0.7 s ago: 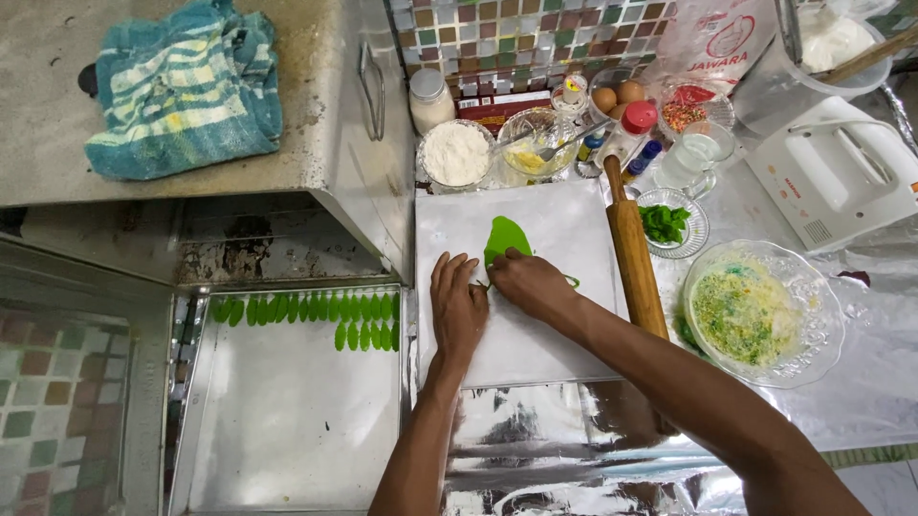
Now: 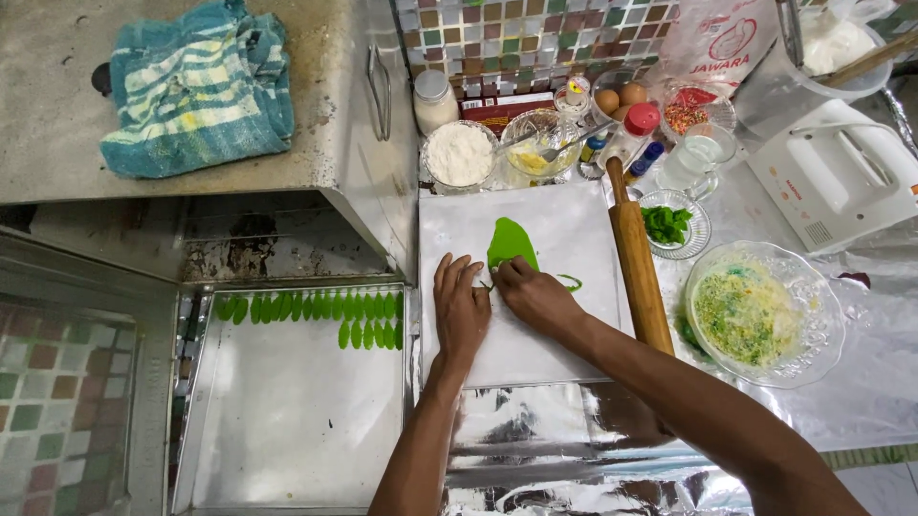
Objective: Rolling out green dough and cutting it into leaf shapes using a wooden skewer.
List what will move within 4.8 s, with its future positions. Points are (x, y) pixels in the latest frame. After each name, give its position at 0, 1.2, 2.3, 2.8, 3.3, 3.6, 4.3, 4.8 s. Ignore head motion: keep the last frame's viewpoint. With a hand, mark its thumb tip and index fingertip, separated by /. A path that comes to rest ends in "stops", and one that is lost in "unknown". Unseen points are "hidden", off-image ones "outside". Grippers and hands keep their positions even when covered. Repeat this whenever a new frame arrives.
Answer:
small metal leaf cutter: hidden hidden (550, 244) (544, 257) (543, 269) stops
leaf-shaped green dough piece: hidden hidden hidden hidden (504, 273) (492, 289) (323, 335) (331, 337)
left hand: (473, 289)/(481, 266) (473, 286)/(482, 265) (502, 282)/(499, 271) (512, 282)/(511, 274) (504, 272)/(502, 262) (486, 284)/(489, 277) (319, 331)/(318, 322) (324, 331)/(330, 323)
right hand: (515, 283)/(509, 284) (517, 276)/(511, 266) (543, 254)/(549, 256) (538, 261)/(545, 261) (533, 271)/(542, 261) stops

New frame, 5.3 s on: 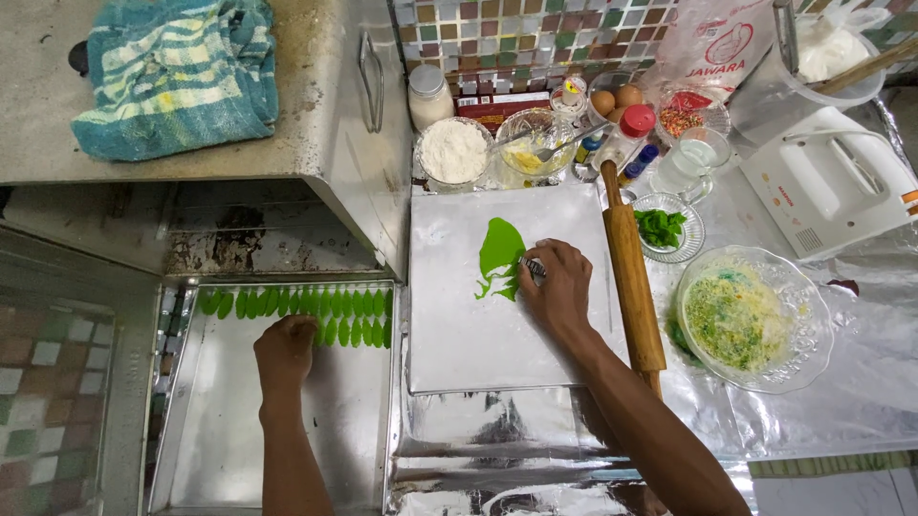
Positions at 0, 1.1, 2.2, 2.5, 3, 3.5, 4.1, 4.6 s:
small metal leaf cutter: (535, 268) (533, 259) (542, 250) (522, 253) (527, 266) hidden hidden hidden
left hand: (310, 326)/(314, 322) (318, 330)/(307, 313) (499, 261)/(500, 250) (502, 266)/(508, 253) (497, 266)/(509, 255) (491, 264)/(505, 247) stops
right hand: (524, 269)/(527, 262) (527, 264)/(530, 254) (533, 258)/(544, 230) (522, 266)/(525, 247) (518, 275)/(523, 258) (538, 267)/(512, 240) stops

